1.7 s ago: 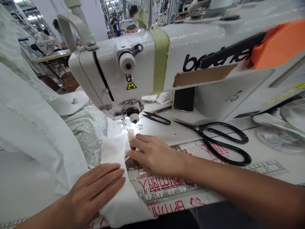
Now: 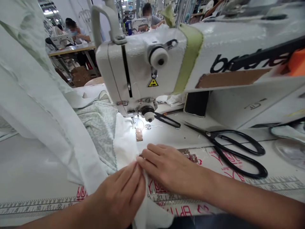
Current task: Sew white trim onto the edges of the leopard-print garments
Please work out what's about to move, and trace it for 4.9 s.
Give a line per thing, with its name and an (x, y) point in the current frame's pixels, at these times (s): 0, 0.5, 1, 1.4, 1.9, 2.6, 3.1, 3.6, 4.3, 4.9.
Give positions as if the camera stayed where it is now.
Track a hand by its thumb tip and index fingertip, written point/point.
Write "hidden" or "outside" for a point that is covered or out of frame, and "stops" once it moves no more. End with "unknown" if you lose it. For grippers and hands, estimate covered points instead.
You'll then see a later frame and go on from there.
pale leopard-print garment with white trim: (88, 134) (89, 125) (89, 118) (98, 119) (95, 118) (94, 116) (92, 119) (95, 122) (97, 122) (110, 124)
left hand: (136, 189)/(146, 176) (114, 155)/(110, 147) (123, 148)/(127, 149) (126, 141)/(137, 139) (123, 133)/(137, 133) (121, 129)/(134, 129) (126, 146)/(140, 142) (124, 152)/(138, 147) (122, 154)/(132, 151) (137, 146)/(136, 144)
right hand: (143, 166)/(139, 162) (146, 164)/(143, 162) (148, 166)/(142, 159) (150, 166)/(145, 163) (150, 167)/(147, 165) (147, 165)/(148, 168) (148, 164)/(145, 164) (147, 166)/(144, 163) (146, 177)/(145, 170) (147, 189)/(148, 184)

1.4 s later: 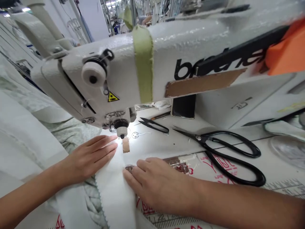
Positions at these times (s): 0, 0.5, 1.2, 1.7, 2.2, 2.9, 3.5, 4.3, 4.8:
pale leopard-print garment with white trim: (71, 137) (68, 136) (66, 135) (64, 137) (68, 141) (72, 139) (79, 144) (84, 150) (68, 140)
left hand: (106, 157)/(119, 153) (105, 147)/(120, 145) (104, 142)/(118, 139) (106, 163)/(122, 155) (105, 169)/(121, 161) (103, 172)/(115, 166) (120, 160)/(120, 157) (118, 158)/(124, 159) (115, 163)/(126, 154)
right hand: (135, 182)/(131, 178) (135, 184)/(133, 181) (130, 183)/(133, 184) (130, 182)/(129, 180) (130, 184)/(128, 179) (130, 196)/(131, 187) (133, 210)/(134, 204) (126, 203)/(124, 188) (133, 184)/(130, 183)

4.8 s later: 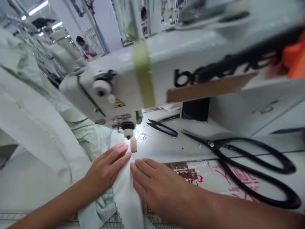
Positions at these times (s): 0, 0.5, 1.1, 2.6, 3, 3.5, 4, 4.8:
pale leopard-print garment with white trim: (83, 137) (82, 134) (84, 134) (85, 137) (81, 133) (87, 131) (84, 129) (51, 151)
left hand: (122, 161)/(133, 154) (119, 151)/(128, 147) (111, 162)/(123, 155) (115, 162)/(127, 153) (113, 151)/(122, 148) (115, 147)/(123, 144) (111, 144)/(121, 141) (94, 228)/outside
right hand: (137, 183)/(135, 181) (128, 172)/(123, 165) (132, 164)/(125, 153) (133, 165)/(129, 158) (130, 156)/(123, 148) (131, 151)/(127, 143) (127, 156)/(125, 143) (103, 223)/(89, 220)

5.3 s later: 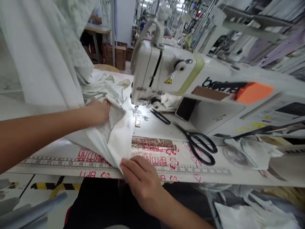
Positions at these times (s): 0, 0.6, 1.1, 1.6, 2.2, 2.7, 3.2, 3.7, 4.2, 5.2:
pale leopard-print garment with white trim: (86, 99) (102, 94) (108, 99) (110, 100) (104, 98) (98, 92) (100, 99) (95, 104) (90, 97) (97, 105)
left hand: (110, 110)/(109, 113) (118, 146)/(134, 134) (124, 133)/(138, 130) (120, 137)/(135, 132) (122, 141)/(138, 136) (128, 127)/(139, 122) (112, 142)/(119, 142) (125, 152)/(124, 155) (128, 146)/(124, 140) (121, 152)/(129, 150)
right hand: (126, 173)/(120, 166) (128, 167)/(125, 164) (131, 159)/(128, 159) (130, 160)/(126, 161) (143, 129)/(137, 126) (143, 119)/(138, 116) (142, 145)/(142, 147) (133, 144)/(132, 146) (134, 140)/(132, 141) (132, 144)/(130, 146)

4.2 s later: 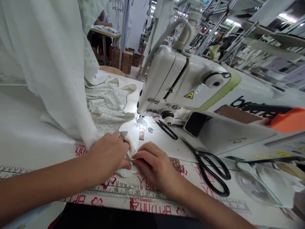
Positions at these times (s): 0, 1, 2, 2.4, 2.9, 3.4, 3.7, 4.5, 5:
pale leopard-print garment with white trim: (91, 102) (98, 111) (103, 108) (101, 107) (100, 96) (106, 97) (108, 95) (106, 98) (105, 100)
left hand: (128, 163)/(123, 156) (119, 173)/(129, 171) (118, 175)/(130, 168) (123, 172)/(132, 167) (113, 125)/(113, 134) (115, 125)/(115, 134) (125, 127)/(124, 129) (133, 140)/(140, 137) (123, 148)/(129, 147)
right hand: (137, 159)/(134, 160) (134, 165)/(131, 165) (142, 168)/(136, 163) (137, 171)/(137, 172) (140, 175)/(138, 172) (141, 175)/(141, 176) (140, 174)/(141, 176) (142, 155)/(138, 153) (143, 151)/(139, 149)

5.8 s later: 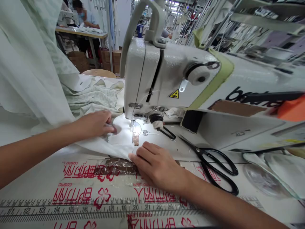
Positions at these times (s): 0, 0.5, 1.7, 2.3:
left hand: (111, 127)/(108, 125) (128, 123)/(121, 127) (124, 150)/(133, 141) (125, 145)/(133, 139)

